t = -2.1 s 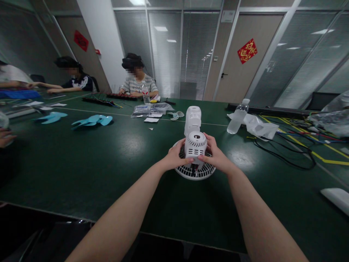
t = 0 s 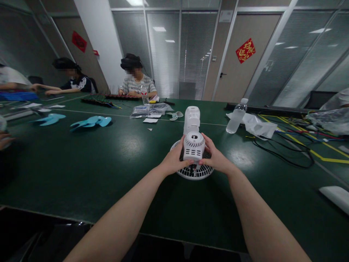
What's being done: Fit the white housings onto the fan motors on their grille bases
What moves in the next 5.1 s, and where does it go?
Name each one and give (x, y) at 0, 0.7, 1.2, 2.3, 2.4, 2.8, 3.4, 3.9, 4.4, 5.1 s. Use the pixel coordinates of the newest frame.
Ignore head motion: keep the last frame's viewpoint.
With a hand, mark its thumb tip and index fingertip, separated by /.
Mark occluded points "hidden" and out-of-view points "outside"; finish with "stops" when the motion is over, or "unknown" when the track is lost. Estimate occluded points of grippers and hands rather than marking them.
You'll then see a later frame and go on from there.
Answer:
left hand: (195, 162)/(185, 134) (193, 164)/(186, 135) (193, 164)/(188, 138) (191, 161)/(183, 140) (191, 161)/(184, 140) (189, 161)/(183, 140) (189, 160)/(183, 139) (190, 161)/(183, 139) (174, 139)/(175, 136) (195, 162)/(182, 142)
right hand: (198, 163)/(201, 133) (195, 157)/(201, 133) (197, 157)/(202, 133) (196, 154)/(198, 139) (196, 156)/(198, 141) (195, 157)/(197, 142) (196, 160)/(199, 139) (196, 161)/(198, 138) (208, 143)/(204, 139) (208, 148)/(206, 143)

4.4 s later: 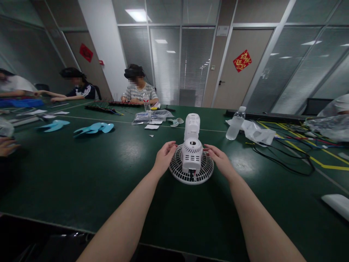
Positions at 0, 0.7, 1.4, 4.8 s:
white vented motor housing: (192, 155) (193, 154) (189, 154) (87, 126)
fan motor on round white grille: (191, 168) (191, 166) (192, 166) (87, 174)
left hand: (175, 146)/(176, 142) (195, 169)/(183, 149) (193, 170)/(178, 148) (95, 133)/(63, 131)
right hand: (208, 150)/(204, 145) (208, 154)/(206, 149) (210, 155)/(209, 156) (214, 153)/(213, 152)

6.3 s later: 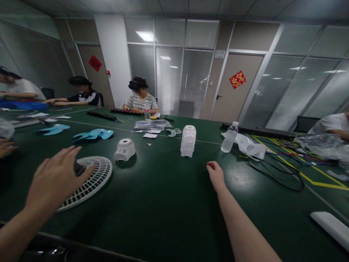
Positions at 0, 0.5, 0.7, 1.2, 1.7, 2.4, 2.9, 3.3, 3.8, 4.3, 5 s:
fan motor on round white grille: (83, 179) (113, 178) (124, 178) (150, 178) (180, 179) (185, 181) (184, 181) (183, 182) (185, 183) (186, 188) (185, 188)
white vented motor housing: (189, 134) (189, 134) (189, 134) (189, 134) (189, 134) (189, 134) (190, 134) (189, 130) (188, 147) (187, 164) (186, 166)
right hand: (207, 165)/(206, 164) (207, 166)/(206, 165) (207, 166)/(206, 165) (204, 166)/(203, 166) (201, 167)/(201, 171) (199, 167)/(198, 166) (200, 167)/(198, 165) (199, 167)/(198, 165) (196, 168)/(192, 163) stops

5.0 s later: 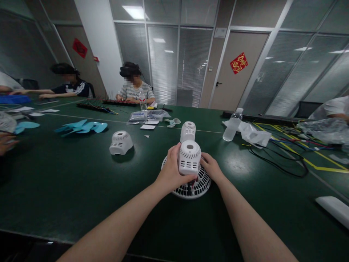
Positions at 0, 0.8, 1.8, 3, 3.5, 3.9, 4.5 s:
left hand: (194, 176)/(180, 143) (187, 185)/(178, 142) (188, 179)/(178, 142) stops
right hand: (199, 158)/(195, 154) (206, 153)/(201, 146) (191, 170)/(199, 141) (191, 169)/(199, 141) (192, 168)/(200, 139) (193, 170)/(199, 141) (193, 171)/(198, 141)

